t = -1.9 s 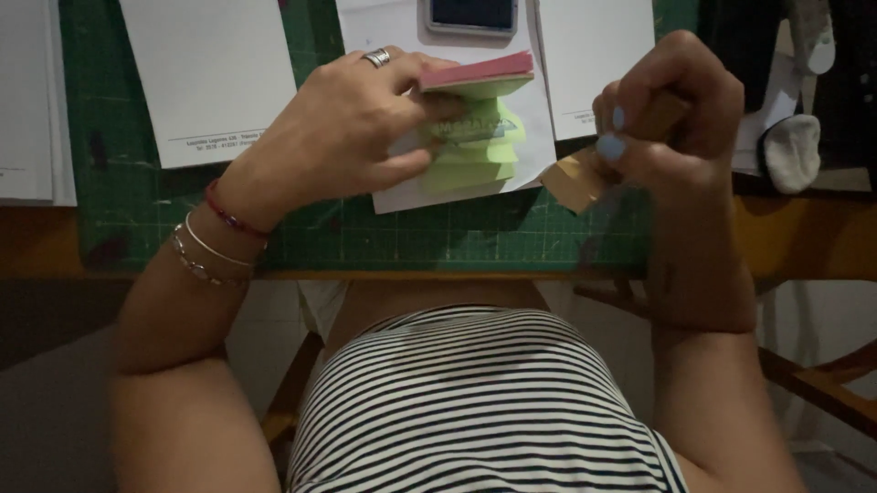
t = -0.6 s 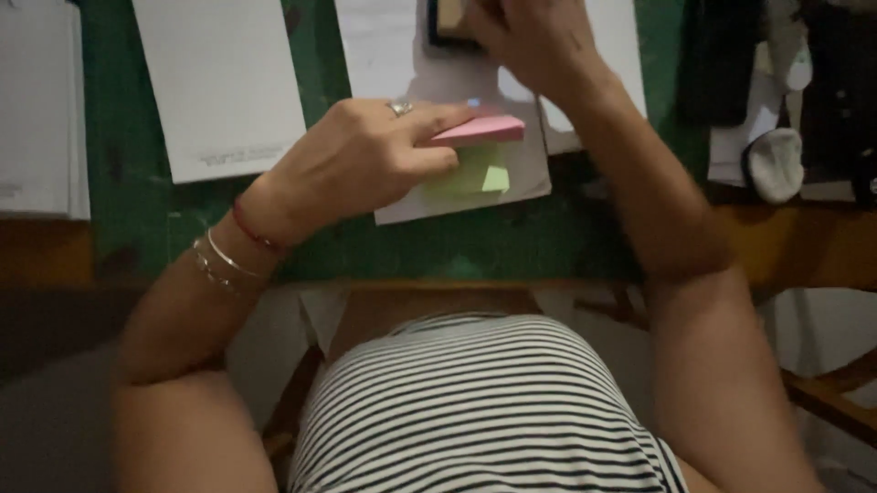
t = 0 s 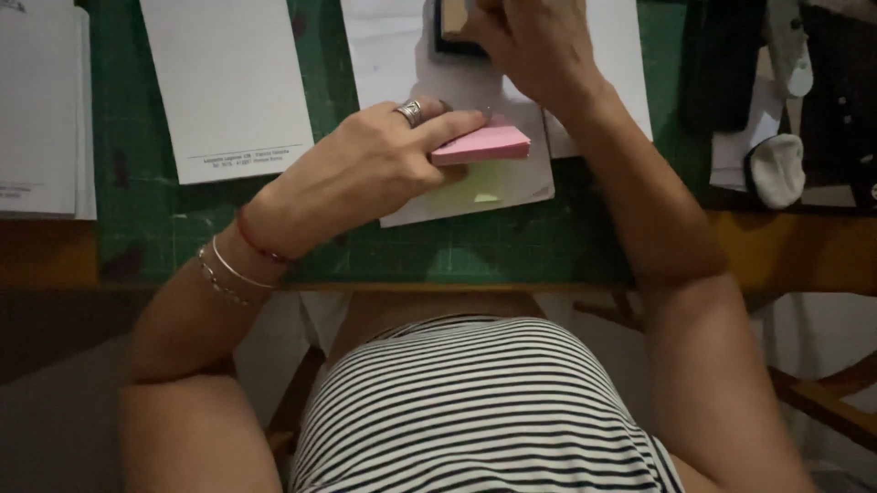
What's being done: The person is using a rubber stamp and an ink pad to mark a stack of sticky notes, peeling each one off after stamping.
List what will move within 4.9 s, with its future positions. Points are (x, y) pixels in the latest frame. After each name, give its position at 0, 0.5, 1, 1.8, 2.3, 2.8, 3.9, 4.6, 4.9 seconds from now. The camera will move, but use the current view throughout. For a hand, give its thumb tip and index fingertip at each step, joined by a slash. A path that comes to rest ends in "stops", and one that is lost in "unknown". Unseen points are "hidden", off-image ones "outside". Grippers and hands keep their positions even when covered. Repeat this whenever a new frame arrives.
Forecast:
wooden rubber stamp: (471, 19) (598, 96) (467, 177) (464, 167) (560, 156) (562, 160) (596, 113) (494, 11) (474, 17)
pink and green sticky note pad: (474, 164) (458, 146) (454, 135) (454, 123) (460, 141) (460, 142) (463, 141) (465, 150) (462, 156)
left hand: (447, 157)/(447, 160) (427, 129)/(426, 109) (405, 121)/(434, 105) (431, 131)/(458, 118) (436, 175)/(455, 133) (441, 184)/(452, 131) (448, 128)/(429, 126) (432, 141)/(433, 157) (420, 149)/(433, 162)
right hand: (487, 10)/(515, 29) (746, 43)/(713, 78) (463, 167)/(473, 161) (457, 168)/(469, 156) (565, 134)/(583, 118) (564, 137)/(582, 120) (603, 88)/(630, 66) (507, 4)/outside (488, 5)/outside

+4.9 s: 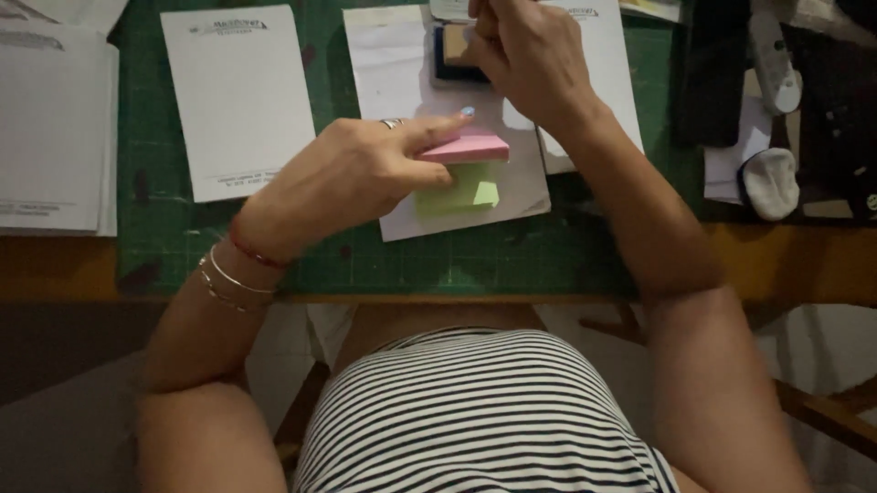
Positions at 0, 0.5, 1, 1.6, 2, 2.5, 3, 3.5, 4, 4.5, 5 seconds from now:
wooden rubber stamp: (471, 41) (473, 36) (474, 42) (547, 54) (463, 199) (457, 198) (455, 198) (515, 186) (553, 168) (555, 164) (547, 248)
pink and green sticky note pad: (460, 170) (463, 169) (462, 175) (458, 163) (455, 155) (456, 150) (457, 146) (456, 161) stops
left hand: (420, 163)/(433, 176) (403, 163)/(435, 184) (425, 169)/(442, 166) (453, 165)/(452, 116) (444, 162)/(460, 134) (444, 162)/(460, 134) (442, 152)/(458, 132) (434, 169)/(461, 126) (440, 231)/(452, 116) (439, 204)/(447, 128) (431, 178)/(449, 128)
right hand: (484, 30)/(481, 9) (487, 23)/(487, 8) (485, 24)/(487, 7) (593, 28)/(593, 65) (463, 189)/(473, 185) (462, 187)/(467, 186) (462, 190)/(469, 185) (517, 170)/(536, 164) (559, 152)/(585, 136) (562, 149)/(583, 134) (537, 241)/(483, 206)

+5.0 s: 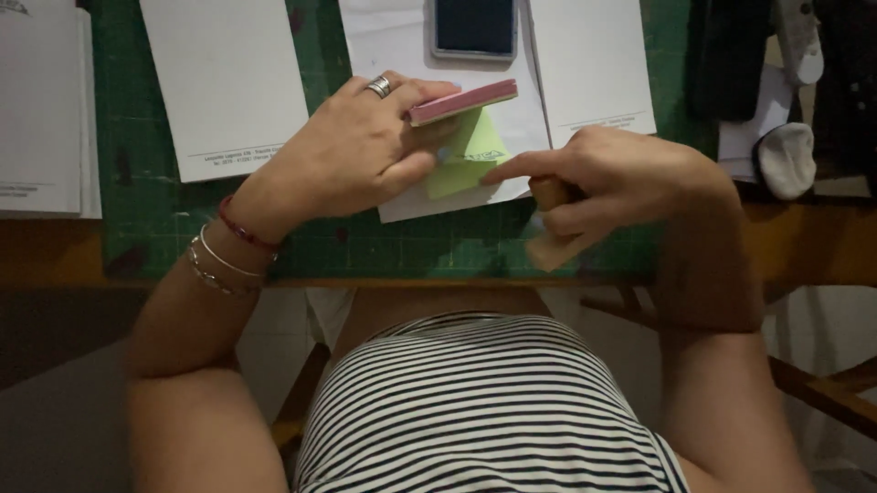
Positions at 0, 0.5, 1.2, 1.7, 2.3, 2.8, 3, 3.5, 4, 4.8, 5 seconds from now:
wooden rubber stamp: (555, 230) (543, 221) (577, 189) outside (475, 5) outside (468, 1) outside (471, 4) stops
left hand: (433, 157)/(453, 102) (445, 169)/(477, 117) (431, 128)/(466, 111) (440, 134)/(450, 138) (440, 136)/(445, 140) (443, 145)/(442, 138) (441, 144)/(441, 138) (448, 140)/(446, 138) (442, 140)/(438, 133) (426, 130)/(414, 134) (423, 128)/(402, 143)
right hand: (545, 222)/(488, 186) (525, 229)/(497, 176) (588, 158)/(535, 104) outside (478, 8)/outside (473, 2)/outside (471, 3)/outside (469, 12)/outside (475, 11)/outside (462, 6)/outside (462, 16)/outside

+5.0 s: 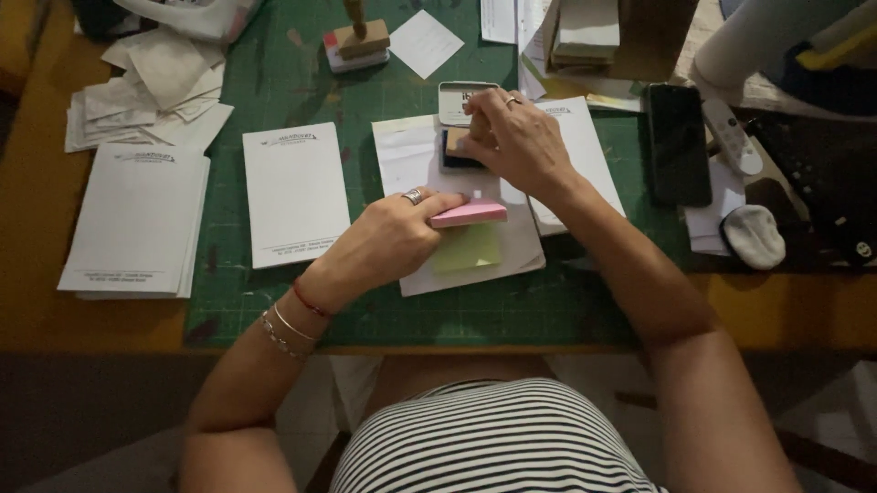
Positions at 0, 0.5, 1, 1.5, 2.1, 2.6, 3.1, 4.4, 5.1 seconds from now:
left hand: (436, 223)/(420, 235) (450, 230)/(439, 228) (449, 233)/(441, 229) (446, 231)/(437, 231) (446, 235)/(440, 227) (448, 234)/(445, 221) (448, 233)/(440, 227) stops
right hand: (464, 145)/(474, 111) (463, 146)/(466, 111) (467, 145)/(466, 112) (468, 141)/(472, 112) (473, 130)/(480, 105) (475, 130)/(478, 105) (471, 135)/(475, 107) (479, 131)/(476, 108) (478, 131)/(478, 107)

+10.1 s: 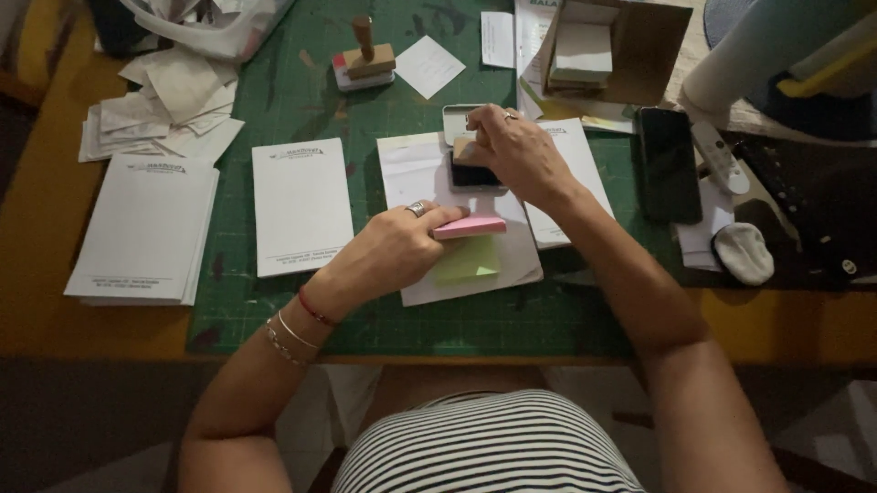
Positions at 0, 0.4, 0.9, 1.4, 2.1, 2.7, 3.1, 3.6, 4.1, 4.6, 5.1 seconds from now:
right hand: (472, 152)/(476, 126) (473, 153)/(479, 126) (476, 168)/(483, 142) (485, 160)/(485, 141) (485, 162)/(483, 137) (475, 164)/(479, 140) (482, 159)/(480, 135) (480, 160)/(480, 138) (478, 165)/(476, 138) (480, 165)/(474, 131) (479, 160)/(472, 127)

